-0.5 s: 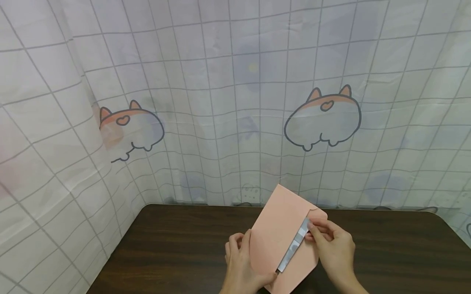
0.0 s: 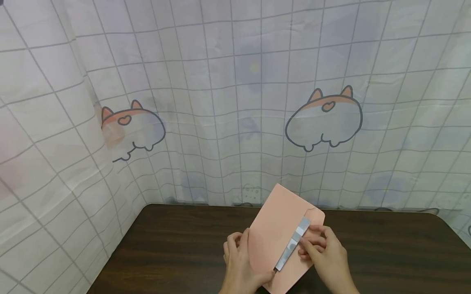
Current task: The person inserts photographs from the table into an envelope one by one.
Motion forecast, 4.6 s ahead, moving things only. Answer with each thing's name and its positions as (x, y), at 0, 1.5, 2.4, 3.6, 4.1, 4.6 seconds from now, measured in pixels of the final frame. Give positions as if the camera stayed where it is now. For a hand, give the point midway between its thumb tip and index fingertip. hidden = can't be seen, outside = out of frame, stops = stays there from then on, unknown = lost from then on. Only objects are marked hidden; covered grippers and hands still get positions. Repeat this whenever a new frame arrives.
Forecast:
pink envelope: (282, 234) (284, 233) (285, 237) (286, 259) (289, 265) (289, 265)
photograph: (293, 244) (294, 242) (293, 248) (298, 272) (300, 275) (300, 275)
left hand: (261, 245) (264, 246) (263, 248) (263, 269) unknown
right hand: (301, 230) (292, 238) (293, 238) (310, 240) (313, 240) (316, 239)

